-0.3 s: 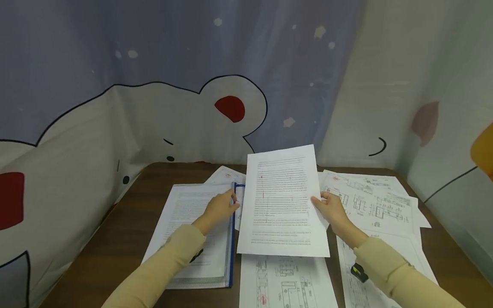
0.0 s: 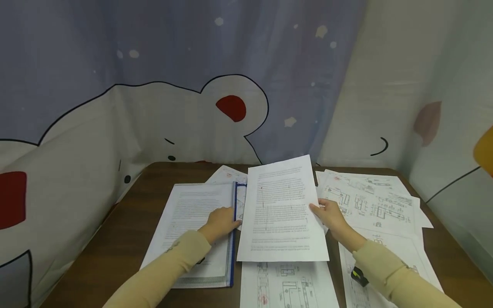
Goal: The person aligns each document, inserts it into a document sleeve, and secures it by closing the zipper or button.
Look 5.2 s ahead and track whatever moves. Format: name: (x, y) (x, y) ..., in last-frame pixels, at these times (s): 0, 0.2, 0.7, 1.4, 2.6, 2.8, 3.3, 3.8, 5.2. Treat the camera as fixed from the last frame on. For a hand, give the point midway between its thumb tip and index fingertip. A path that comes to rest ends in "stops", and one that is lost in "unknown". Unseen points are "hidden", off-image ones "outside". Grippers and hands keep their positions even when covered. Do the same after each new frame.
printed text sheet with red marks: (281, 210) (283, 214) (283, 222) (284, 223) (274, 229) (272, 228) (267, 223) (256, 223) (242, 223)
left hand: (234, 220) (233, 220) (231, 219) (226, 218) (223, 209) (224, 209) (225, 209) (228, 210) (234, 208)
right hand: (307, 202) (306, 205) (304, 208) (305, 208) (296, 215) (295, 214) (292, 212) (284, 211) (269, 213)

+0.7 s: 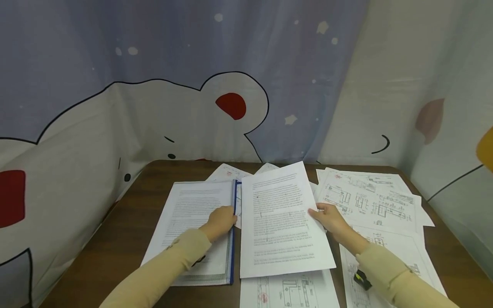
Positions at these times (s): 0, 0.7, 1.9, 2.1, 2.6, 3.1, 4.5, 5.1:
printed text sheet with red marks: (283, 220) (284, 221) (274, 227) (272, 227) (267, 221) (256, 221) (242, 221) (234, 224)
left hand: (232, 217) (226, 216) (223, 207) (224, 208) (225, 207) (228, 208) (234, 206) (235, 206)
right hand: (304, 206) (305, 207) (296, 213) (295, 212) (292, 210) (285, 210) (269, 211) (265, 214)

